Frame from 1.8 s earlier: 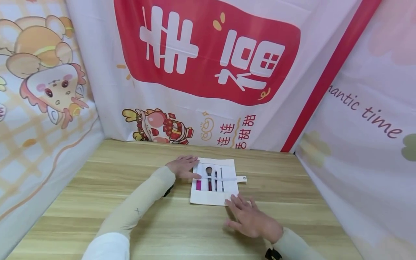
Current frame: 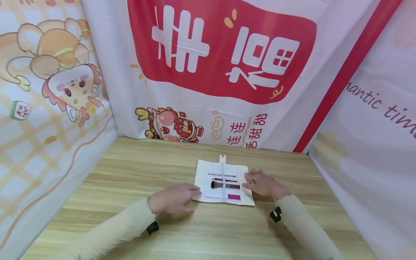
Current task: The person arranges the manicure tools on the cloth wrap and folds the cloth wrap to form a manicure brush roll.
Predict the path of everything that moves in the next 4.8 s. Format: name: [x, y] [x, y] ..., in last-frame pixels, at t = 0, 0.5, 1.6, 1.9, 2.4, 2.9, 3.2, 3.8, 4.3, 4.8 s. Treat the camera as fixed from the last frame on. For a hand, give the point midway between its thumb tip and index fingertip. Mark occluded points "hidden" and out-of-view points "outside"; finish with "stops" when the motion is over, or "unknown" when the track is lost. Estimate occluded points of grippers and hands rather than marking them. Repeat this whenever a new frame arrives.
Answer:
white cloth wrap with manicure tools: [224, 183] [223, 184] [223, 179] [223, 178] [222, 178] stops
left hand: [196, 201] [193, 195] [193, 189] [193, 182] [192, 175] [193, 176] [194, 177] [197, 183] [196, 184] [195, 178]
right hand: [241, 179] [246, 197] [247, 193] [248, 186] [246, 179] [245, 182] [243, 182] [244, 188] [244, 188] [244, 182]

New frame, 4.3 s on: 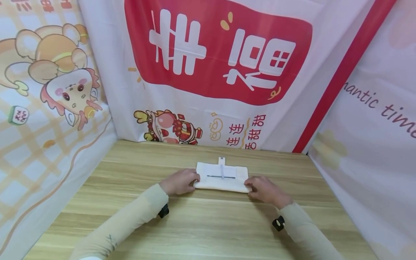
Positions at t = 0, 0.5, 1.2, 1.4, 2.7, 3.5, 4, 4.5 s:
left hand: [195, 186] [194, 180] [194, 169] [194, 169] [209, 172] stops
right hand: [243, 189] [243, 183] [245, 172] [244, 172] [222, 160] [220, 160] [219, 168] [219, 170]

